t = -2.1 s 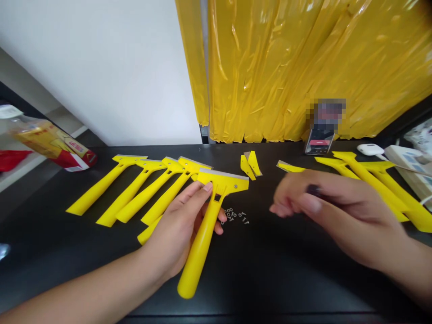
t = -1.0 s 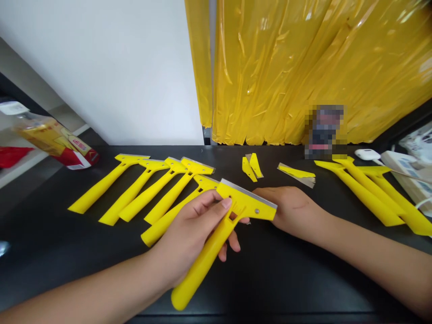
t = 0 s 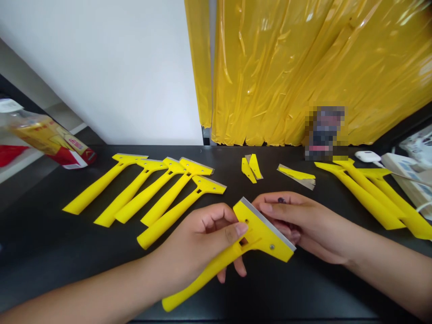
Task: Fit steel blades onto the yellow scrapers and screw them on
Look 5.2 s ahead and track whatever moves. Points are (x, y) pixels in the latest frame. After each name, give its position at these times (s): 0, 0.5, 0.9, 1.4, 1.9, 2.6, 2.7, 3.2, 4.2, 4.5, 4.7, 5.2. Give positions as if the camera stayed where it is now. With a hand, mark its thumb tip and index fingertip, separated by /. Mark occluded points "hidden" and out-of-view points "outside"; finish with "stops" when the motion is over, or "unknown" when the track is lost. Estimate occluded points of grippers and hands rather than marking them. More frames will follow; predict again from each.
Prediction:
yellow scraper with fitted blade: (221, 260) (224, 265) (220, 267) (219, 267) (207, 233) (207, 231) (207, 230) (206, 232) (207, 229) (204, 231) (206, 235) (216, 262)
small dark-handled screwdriver: (280, 202) (279, 210) (277, 208) (271, 209) (286, 186) (276, 211) (276, 210) (273, 212) (274, 205) (284, 202) (298, 202) (301, 204)
small silver screw: (248, 226) (248, 226) (248, 226) (248, 226) (248, 226) (248, 226) (248, 226) (248, 226) (248, 226) (253, 223) (255, 221) (245, 217)
left hand: (253, 224)/(244, 234) (254, 231)/(247, 241) (255, 234)/(251, 236) (250, 224)/(251, 232) (224, 188)/(218, 199) (226, 189)/(218, 198) (226, 189)/(218, 199) (225, 189)/(218, 197) (220, 187)/(221, 191) (222, 187)/(221, 193) (227, 193)/(225, 202) (244, 217)/(246, 228)
right hand: (257, 206)/(257, 223) (257, 225)/(254, 229) (259, 228)/(266, 229) (247, 224)/(260, 228) (281, 174)/(277, 187) (262, 200)/(282, 212) (261, 199)/(280, 212) (259, 199)/(277, 214) (259, 193)/(275, 208) (270, 188)/(283, 205) (289, 188)/(299, 202) (296, 194)/(303, 205)

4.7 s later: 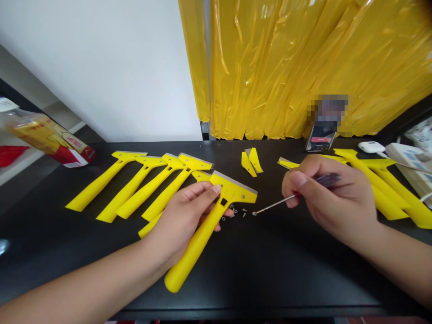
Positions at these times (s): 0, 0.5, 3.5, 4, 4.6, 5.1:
yellow scraper with fitted blade: (206, 229) (216, 255) (216, 259) stops
small dark-handled screwdriver: (298, 193) (301, 195) hidden hidden (283, 234) (278, 232)
small silver screw: (254, 213) (245, 210) hidden hidden hidden (243, 216)
left hand: (226, 187)/(225, 195) (244, 209)/(247, 221) (251, 216)/(250, 235) stops
right hand: (289, 179)/(300, 193) (296, 185)/(304, 196) unknown

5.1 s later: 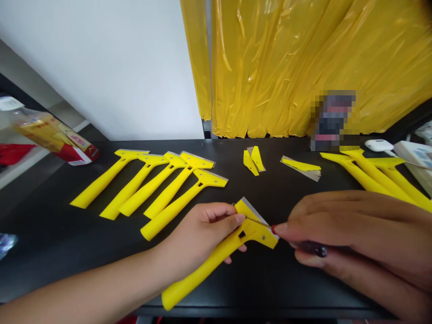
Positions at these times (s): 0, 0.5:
left hand: (252, 216)/(250, 233) (251, 214)/(247, 224)
right hand: (311, 243)/(281, 241) (291, 245)/(318, 263)

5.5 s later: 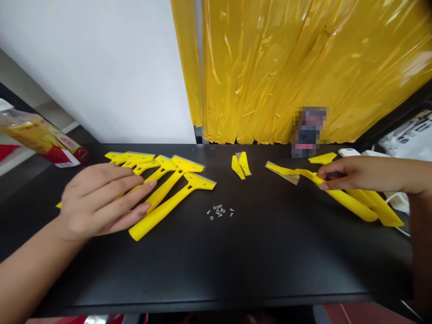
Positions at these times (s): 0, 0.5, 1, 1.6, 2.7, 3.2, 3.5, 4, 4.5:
small dark-handled screwdriver: hidden (265, 199) (304, 155) (291, 169) (281, 187) (281, 174) (280, 175) (281, 175) (248, 193)
yellow scraper handle: (335, 192) (246, 202) (199, 241) (210, 243) (196, 247) (195, 250) (196, 250) (198, 249) (200, 248)
yellow clamp plate: (283, 170) (283, 170) (283, 170) (280, 171) (273, 201) stops
steel scraper blade: hidden hidden hidden hidden (269, 174) (270, 177) (271, 175) (268, 175) (232, 199)
left hand: (147, 202)/(153, 197) (240, 259)/(216, 178) (212, 198)/(216, 228) (225, 212)/(233, 216) (221, 207)/(220, 227) (221, 209)/(220, 228) (221, 209)/(220, 228) (222, 206)/(220, 230) (227, 208)/(232, 216)
right hand: (318, 184)/(330, 193) (238, 217)/(250, 203) (278, 159)/(297, 158) (279, 174)/(284, 173) (266, 193)/(282, 198) (272, 177)/(276, 177) (273, 178)/(273, 176) (274, 180)/(276, 178) (231, 198)/(242, 208)

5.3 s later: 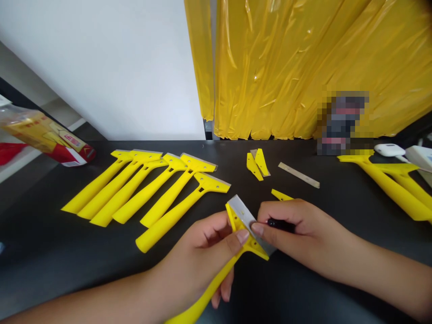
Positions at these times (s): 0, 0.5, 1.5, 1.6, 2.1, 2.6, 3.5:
small dark-handled screwdriver: (269, 222) (268, 233) (301, 185) (307, 189) (294, 190) (270, 216) (263, 221)
yellow scraper handle: (216, 280) (213, 286) (211, 288) (212, 285) (212, 283) (212, 285) (214, 289)
yellow clamp plate: (282, 196) (282, 196) (282, 196) (295, 204) (287, 194) (262, 235) (252, 236)
steel scraper blade: (252, 226) (253, 236) (255, 239) (254, 238) (253, 237) (248, 236) (246, 234)
left hand: (254, 229)/(248, 240) (253, 230)/(250, 246) (250, 231)/(245, 248) (252, 231)/(246, 247) (250, 228)/(246, 247) (252, 229)/(251, 243) (251, 233)/(246, 246)
right hand: (250, 232)/(274, 243) (252, 239)/(277, 256) (285, 191)/(291, 194) (289, 196)/(297, 190) (281, 198)/(290, 200) (250, 228)/(254, 230) (243, 234)/(263, 238)

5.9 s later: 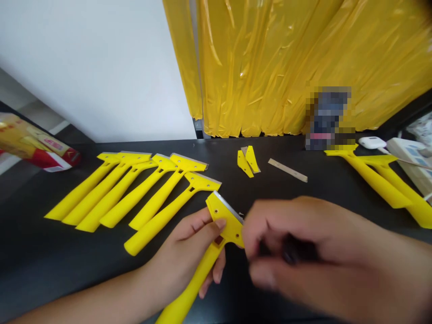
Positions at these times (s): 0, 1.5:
right hand: (253, 281)/(258, 263) (227, 211)/(251, 235)

